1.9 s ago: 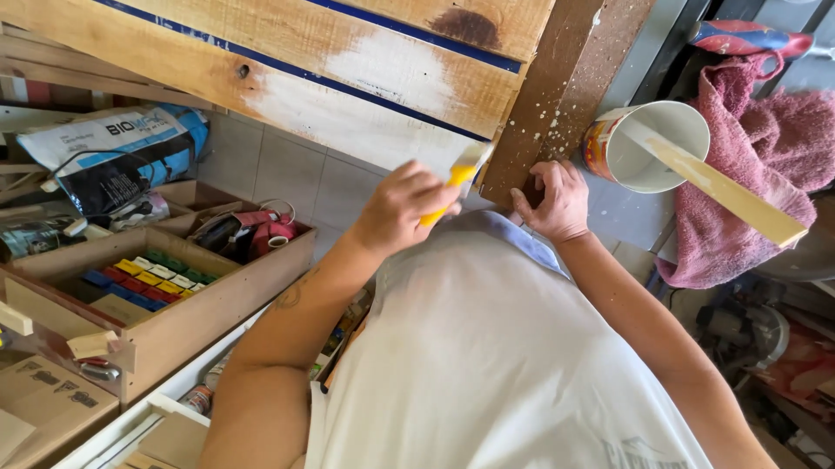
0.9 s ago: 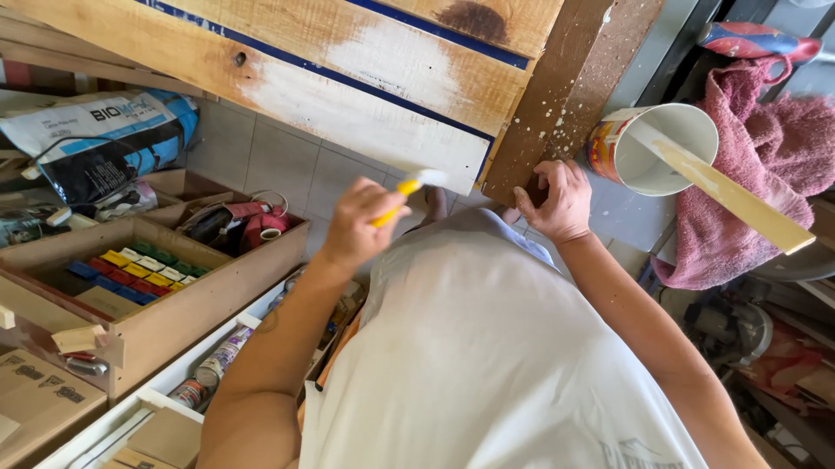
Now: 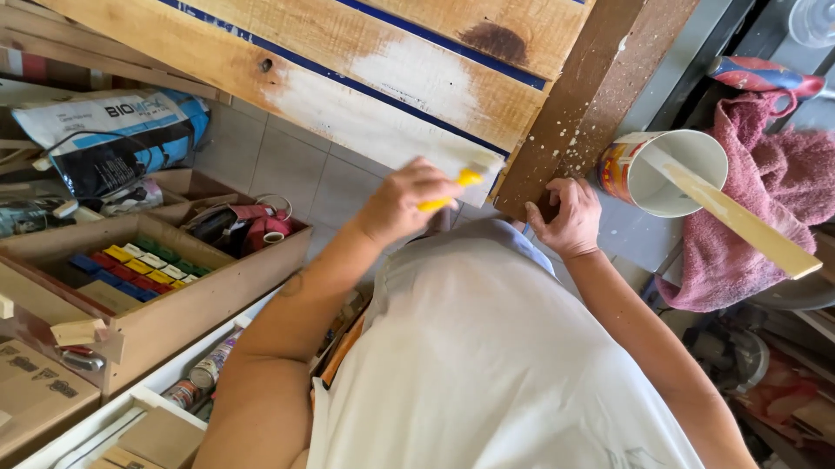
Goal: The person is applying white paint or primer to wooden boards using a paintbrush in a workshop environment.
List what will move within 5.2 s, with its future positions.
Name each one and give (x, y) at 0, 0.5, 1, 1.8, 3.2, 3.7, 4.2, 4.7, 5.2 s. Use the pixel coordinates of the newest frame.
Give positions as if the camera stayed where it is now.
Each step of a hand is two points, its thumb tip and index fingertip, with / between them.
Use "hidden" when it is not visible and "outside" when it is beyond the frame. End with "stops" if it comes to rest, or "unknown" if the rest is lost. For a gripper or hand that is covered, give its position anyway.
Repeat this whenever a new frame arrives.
yellow-handled paintbrush: (463, 180) (461, 199) (272, 114) (214, 133) (693, 175) (571, 117) (294, 127) (176, 100) (161, 94)
left hand: (457, 202)/(461, 198) (453, 215)/(452, 209) (281, 126)/(274, 124) (179, 147)/(186, 145) (704, 179)/(691, 173) (555, 83)/(548, 86) (260, 119)/(260, 124) (185, 111)/(189, 120) (163, 97)/(159, 95)
right hand: (527, 204)/(550, 189) (528, 205)/(551, 189) (530, 208)/(552, 193) (471, 215)/(507, 168) (552, 231)/(601, 209) (527, 236)/(561, 205) (481, 230)/(524, 171) (471, 215)/(514, 163) (471, 215)/(513, 165)

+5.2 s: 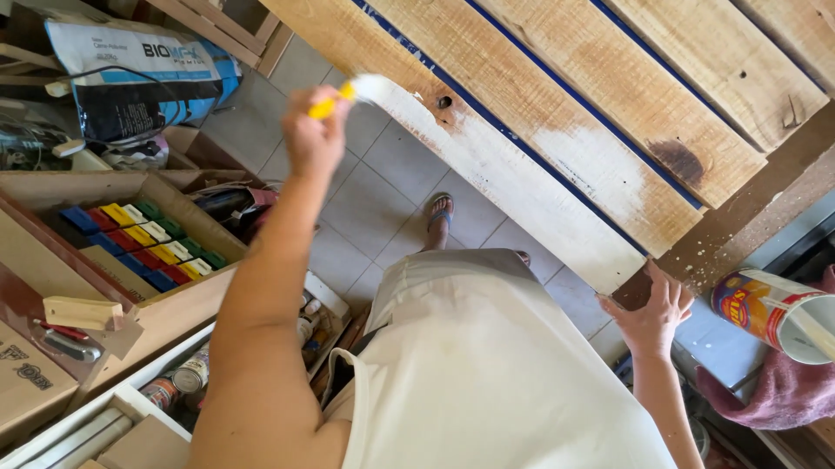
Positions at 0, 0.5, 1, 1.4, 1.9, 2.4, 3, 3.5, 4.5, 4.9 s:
yellow-handled paintbrush: (339, 95) (386, 94) (459, 117) (444, 120) (411, 142) (387, 101) (784, 306) outside outside (734, 246)
wooden stir stick: (817, 332) (817, 332) (817, 332) (817, 332) (817, 332) (817, 332) outside outside outside outside
left hand: (340, 98)/(336, 95) (382, 90)/(384, 90) (465, 117)/(464, 111) (444, 127)/(441, 130) (411, 158)/(416, 163) (371, 103)/(368, 102) (770, 307)/(770, 292) outside outside (726, 215)/(712, 216)
right hand: (599, 299)/(649, 263) (599, 297)/(650, 265) (599, 295)/(648, 265) (598, 296)/(649, 265) (598, 296)/(648, 266) (599, 303)/(653, 267) outside outside outside (749, 381)/(754, 384)

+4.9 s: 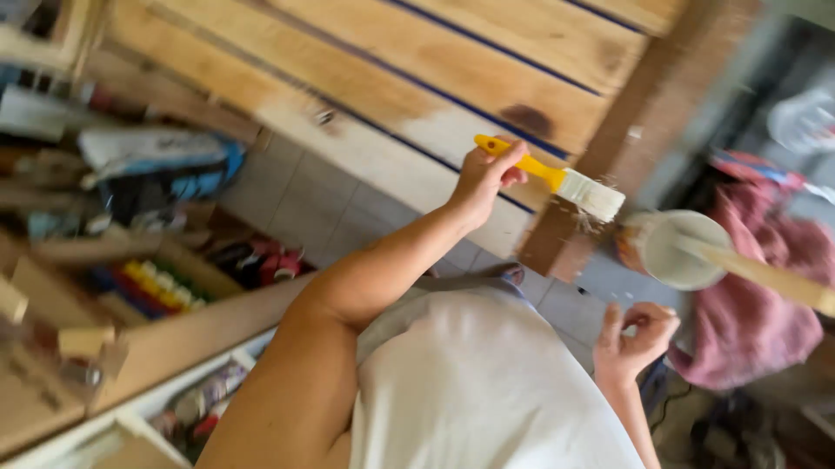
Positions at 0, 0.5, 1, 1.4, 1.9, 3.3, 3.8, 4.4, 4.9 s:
yellow-handled paintbrush: (548, 175) (213, 109) (187, 98) (148, 82) (201, 79) (149, 60) (187, 96) (358, 94) (668, 241)
open paint can with colorful label: (676, 248) (676, 248) (676, 248) (676, 248) (676, 248) (676, 248) (676, 248) (676, 248) (640, 237)
left hand: (524, 147)/(524, 153) (182, 103)/(194, 108) (198, 111)/(190, 116) (148, 81)/(152, 87) (200, 76)/(200, 73) (151, 61)/(146, 59) (182, 98)/(180, 97) (333, 87)/(335, 77) (668, 249)/(677, 247)
right hand: (616, 307)/(634, 313) (463, 239)/(505, 230) (459, 261)/(499, 256) (472, 255)/(506, 250) (478, 255)/(503, 252) (481, 257)/(513, 248) (479, 254)/(510, 250) (571, 259)/(632, 289) (606, 241)/(694, 250)

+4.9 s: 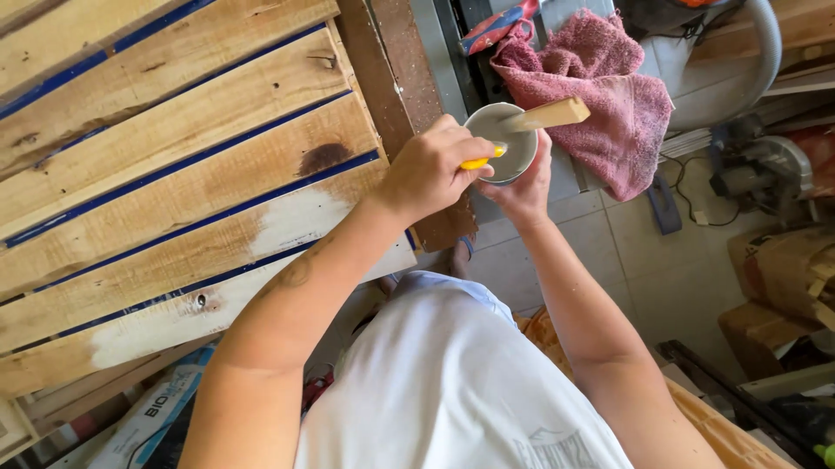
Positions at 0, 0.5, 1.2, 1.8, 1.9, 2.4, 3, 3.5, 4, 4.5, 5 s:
yellow-handled paintbrush: (485, 158) (486, 147) (327, 205) (49, 420) (28, 426) (56, 414) (47, 422) outside (73, 412) (83, 411) (24, 430)
left hand: (492, 163)/(495, 157) (492, 144)/(485, 144) (288, 199)/(304, 202) (23, 439)/(36, 432) (3, 439)/(16, 432) (68, 417)/(65, 421) (55, 421)/(59, 427) outside (83, 422)/(74, 420) (96, 414)/(95, 420) (34, 430)/(30, 435)
right hand: (472, 179)/(531, 123) (474, 184)/(530, 134) (484, 209)/(520, 183) (418, 238)/(414, 234) (426, 233)/(426, 230) (414, 235)/(413, 229) (440, 221)/(437, 217) (435, 224)/(430, 220) (434, 230)/(427, 224) (431, 231)/(426, 222) (432, 229)/(428, 216)

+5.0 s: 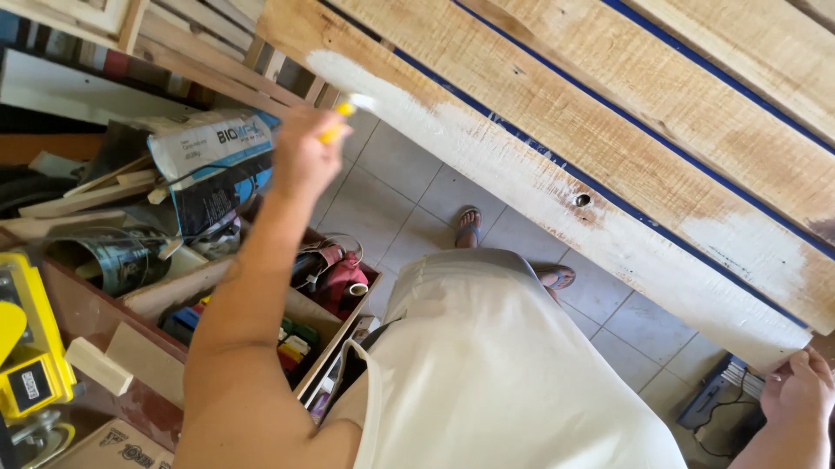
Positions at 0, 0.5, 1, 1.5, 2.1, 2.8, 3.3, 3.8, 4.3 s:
yellow-handled paintbrush: (341, 115) (417, 115) (474, 143) (333, 45) (670, 243) outside outside outside (467, 161)
left hand: (345, 125)/(342, 126) (412, 115)/(416, 112) (476, 151)/(484, 147) (334, 47)/(325, 52) (675, 246)/(669, 238) outside outside outside (447, 148)/(443, 148)
right hand: (803, 354)/(807, 340) (809, 354)/(806, 341) (798, 348)/(794, 344) (784, 350)/(791, 347) (770, 344)/(771, 332) (785, 335)/(772, 325) (784, 345)/(777, 329) (766, 344)/(769, 330) (783, 348)/(782, 339)

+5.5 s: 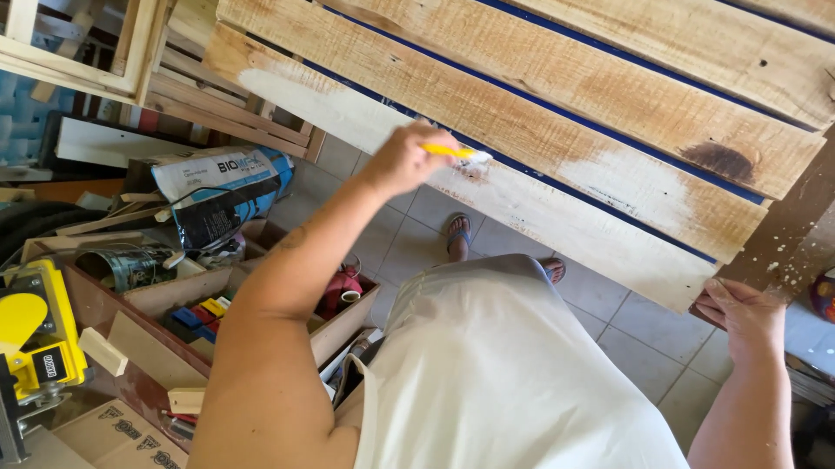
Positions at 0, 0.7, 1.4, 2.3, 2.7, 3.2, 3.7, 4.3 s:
yellow-handled paintbrush: (454, 154) (386, 149) (502, 184) (464, 138) (426, 155) (420, 167) (414, 127) (417, 187)
left hand: (455, 157)/(457, 156) (386, 153)/(379, 154) (498, 196)/(509, 188) (466, 138)/(455, 142) (420, 146)/(420, 151) (411, 170)/(412, 167) (406, 122)/(407, 122) (405, 188)/(407, 184)

